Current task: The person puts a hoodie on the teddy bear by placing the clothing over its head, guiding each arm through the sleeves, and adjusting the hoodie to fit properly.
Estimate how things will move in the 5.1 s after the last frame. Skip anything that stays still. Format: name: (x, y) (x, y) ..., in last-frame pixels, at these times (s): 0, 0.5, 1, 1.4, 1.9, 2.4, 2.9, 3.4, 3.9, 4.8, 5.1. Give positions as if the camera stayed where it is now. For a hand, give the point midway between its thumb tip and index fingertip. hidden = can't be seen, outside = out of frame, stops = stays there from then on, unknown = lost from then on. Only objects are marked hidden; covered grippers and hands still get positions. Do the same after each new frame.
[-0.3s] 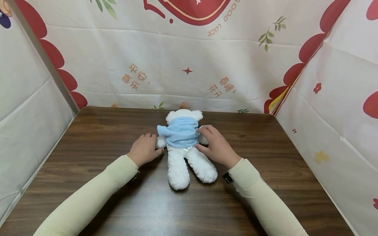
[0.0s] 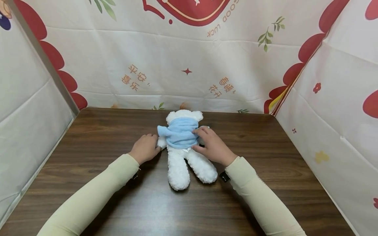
white plush teddy bear: (183, 151) (184, 146) (172, 146) (177, 152) (180, 147) (184, 148) (182, 148) stops
light blue toy hoodie: (182, 133) (186, 125) (189, 125) (179, 125) (181, 129) (184, 130) (184, 132) (183, 131) (182, 131) (181, 137) (180, 137)
left hand: (164, 145) (165, 127) (184, 117) (192, 136) (179, 139) (182, 139) (179, 138) (178, 138) (180, 141) (175, 148) (175, 149)
right hand: (198, 140) (203, 132) (199, 130) (202, 134) (201, 140) (202, 144) (203, 144) (202, 142) (203, 144) (204, 146) (202, 149)

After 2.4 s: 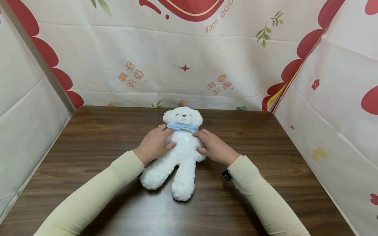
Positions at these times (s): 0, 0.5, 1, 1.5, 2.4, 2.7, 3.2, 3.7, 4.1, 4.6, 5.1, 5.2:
white plush teddy bear: (182, 146) (180, 146) (180, 146) (180, 146) (180, 148) (179, 148) (179, 143) (179, 143) (178, 142) stops
light blue toy hoodie: (182, 128) (182, 129) (181, 129) (180, 129) (179, 134) stops
left hand: (180, 137) (177, 135) (176, 135) (178, 139) (174, 145) (174, 147) (173, 145) (172, 146) (170, 148) (171, 146) (175, 145) (176, 146)

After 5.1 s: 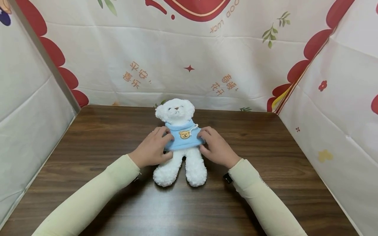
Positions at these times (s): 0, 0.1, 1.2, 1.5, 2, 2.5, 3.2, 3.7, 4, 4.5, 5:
left hand: (178, 145) (179, 146) (181, 148) (181, 149) (180, 149) (181, 149) (182, 148) (183, 148) (183, 148) (184, 149) (188, 143)
right hand: (205, 141) (207, 139) (204, 140) (214, 135) (205, 137) (206, 140) (205, 137) (208, 139) (205, 138) (204, 137) (205, 141)

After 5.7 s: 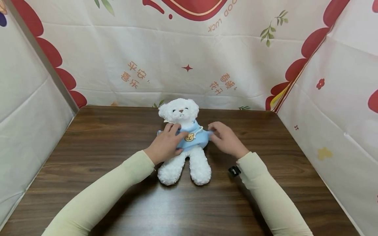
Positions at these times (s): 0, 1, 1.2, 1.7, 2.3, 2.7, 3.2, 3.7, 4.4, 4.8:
right hand: (215, 134) (209, 138) (209, 138) (217, 137) (212, 141) (215, 141) (218, 132) (217, 128) (213, 132) (210, 137)

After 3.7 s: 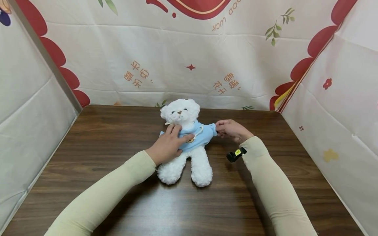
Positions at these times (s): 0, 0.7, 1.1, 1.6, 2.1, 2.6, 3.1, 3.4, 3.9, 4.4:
right hand: (221, 129) (216, 133) (213, 137) (213, 138) (217, 138) (213, 138) (213, 138) (212, 138) (212, 137) (220, 133)

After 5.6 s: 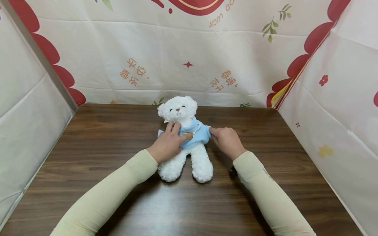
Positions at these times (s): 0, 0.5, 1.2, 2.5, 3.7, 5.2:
right hand: (216, 134) (214, 138) (215, 137) (219, 134) (219, 125) (216, 132)

